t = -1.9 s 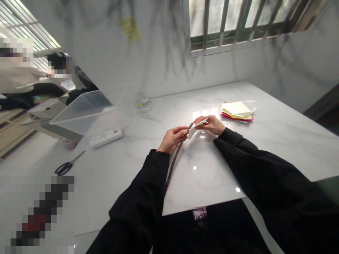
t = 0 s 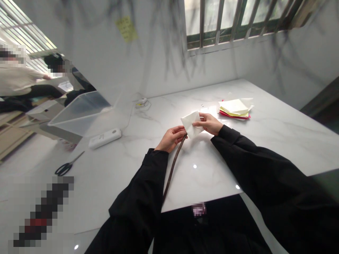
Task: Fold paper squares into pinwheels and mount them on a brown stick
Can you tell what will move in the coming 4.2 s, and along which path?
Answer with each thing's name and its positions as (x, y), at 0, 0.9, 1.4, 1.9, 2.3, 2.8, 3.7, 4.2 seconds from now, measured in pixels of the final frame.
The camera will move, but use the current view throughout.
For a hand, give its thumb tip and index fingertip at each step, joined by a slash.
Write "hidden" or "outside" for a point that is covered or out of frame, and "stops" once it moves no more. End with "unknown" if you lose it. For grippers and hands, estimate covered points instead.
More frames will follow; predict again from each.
cream folded paper pinwheel: (192, 125) (194, 114) (188, 111) (187, 110) (187, 110) (187, 110) (192, 113) (190, 112)
brown stick: (173, 164) (175, 150) (173, 147) stops
left hand: (188, 132)/(189, 129) (186, 130)/(186, 126) (183, 127)/(181, 123) (182, 126)/(181, 123) (183, 127)/(181, 123) stops
right hand: (193, 125)/(191, 119) (198, 112)/(198, 111) (196, 120)/(199, 112) (199, 125)/(195, 126) (201, 122)/(197, 118) (200, 125)/(198, 129) (205, 122)/(201, 123) (203, 124)/(202, 124)

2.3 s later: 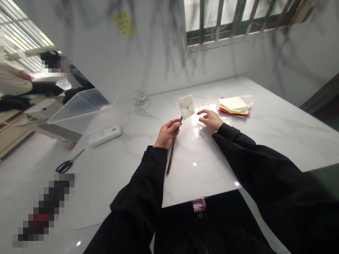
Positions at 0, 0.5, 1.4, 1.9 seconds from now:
right hand: (201, 120)/(197, 116) (200, 122)/(198, 126) (204, 120)/(200, 120) (202, 121)/(201, 122)

